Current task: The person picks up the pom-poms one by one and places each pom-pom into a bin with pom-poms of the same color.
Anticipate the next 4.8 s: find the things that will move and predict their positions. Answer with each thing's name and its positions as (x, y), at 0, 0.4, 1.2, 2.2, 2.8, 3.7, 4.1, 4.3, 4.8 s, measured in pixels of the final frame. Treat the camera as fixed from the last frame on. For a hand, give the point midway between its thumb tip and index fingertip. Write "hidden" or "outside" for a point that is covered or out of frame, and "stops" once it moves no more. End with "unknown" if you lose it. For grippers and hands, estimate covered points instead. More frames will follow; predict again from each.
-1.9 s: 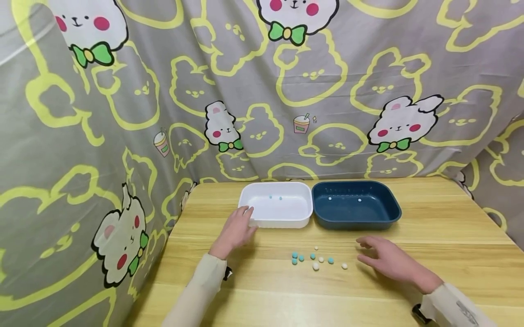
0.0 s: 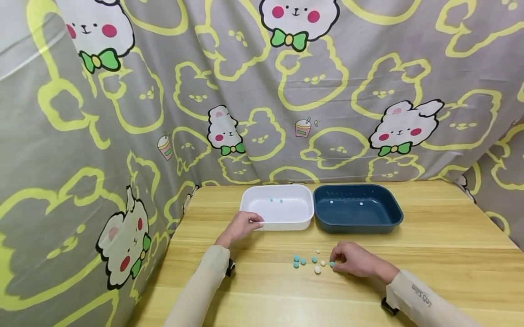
light blue pom-pom: (332, 263) (333, 264) (333, 239) (316, 218) (310, 210) (305, 206) (305, 204) (305, 204) (304, 218)
right hand: (333, 269) (334, 268) (334, 243) (317, 221) (310, 211) (306, 207) stops

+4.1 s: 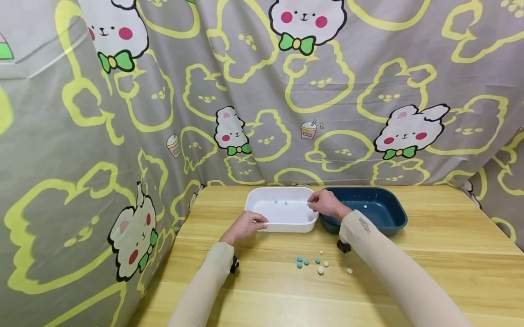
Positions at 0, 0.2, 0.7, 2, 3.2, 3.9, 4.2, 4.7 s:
light blue pom-pom: (309, 204) (309, 205) (309, 219) stops
right hand: (310, 206) (309, 207) (309, 206) (316, 240) (320, 260) (318, 265) (317, 264) (317, 258)

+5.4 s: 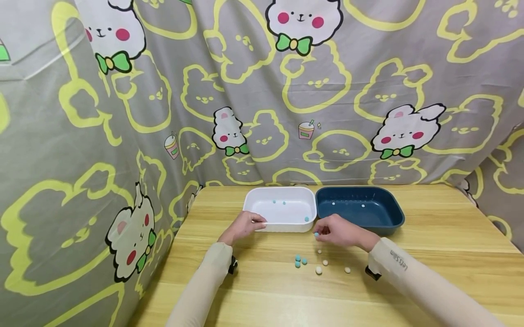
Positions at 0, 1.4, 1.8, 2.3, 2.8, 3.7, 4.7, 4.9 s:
light blue pom-pom: (316, 234) (310, 212) (308, 210) (306, 207) (306, 205) (294, 216) stops
right hand: (316, 239) (309, 215) (307, 214) (306, 210) (306, 207) (305, 205) (305, 219) (305, 228)

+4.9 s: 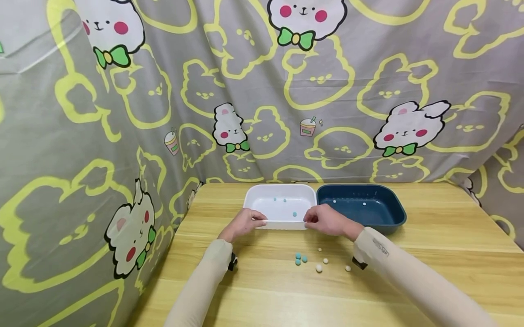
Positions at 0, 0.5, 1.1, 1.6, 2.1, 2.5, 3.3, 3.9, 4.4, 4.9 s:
light blue pom-pom: (305, 259) (305, 259) (305, 259) (305, 259) (305, 259) (305, 259) (307, 251) (307, 238) (307, 229) (307, 220)
right hand: (306, 226) (309, 247) (307, 260) (306, 263) (306, 264) (306, 263) (307, 255) (307, 243) (307, 233) (307, 223)

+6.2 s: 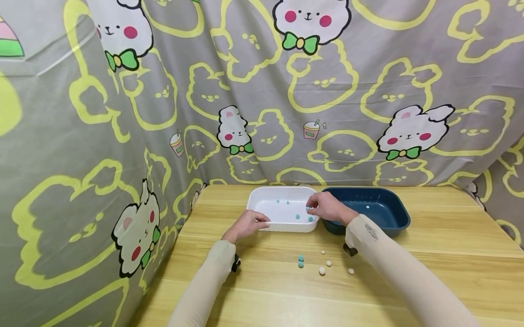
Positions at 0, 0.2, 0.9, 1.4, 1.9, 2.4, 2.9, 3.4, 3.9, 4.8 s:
right hand: (308, 211) (308, 211) (310, 209) (308, 208) (308, 207) (307, 210) (309, 221) (306, 240) (307, 254) (304, 259)

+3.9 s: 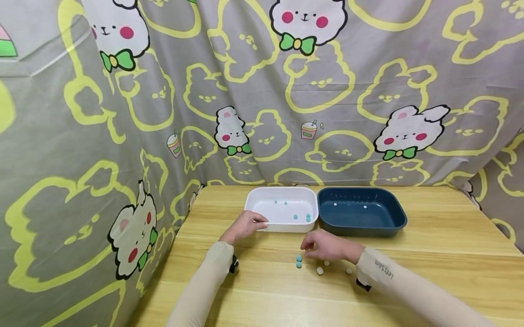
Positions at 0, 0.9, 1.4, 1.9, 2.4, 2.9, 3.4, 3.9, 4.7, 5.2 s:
light blue pom-pom: (299, 259) (299, 259) (299, 258) (299, 259) (300, 258) (302, 255) (305, 251) (305, 245) (306, 235) (306, 228)
right hand: (305, 254) (302, 259) (301, 260) (299, 260) (300, 261) (303, 259) (306, 254) (307, 248) (308, 239) (307, 230)

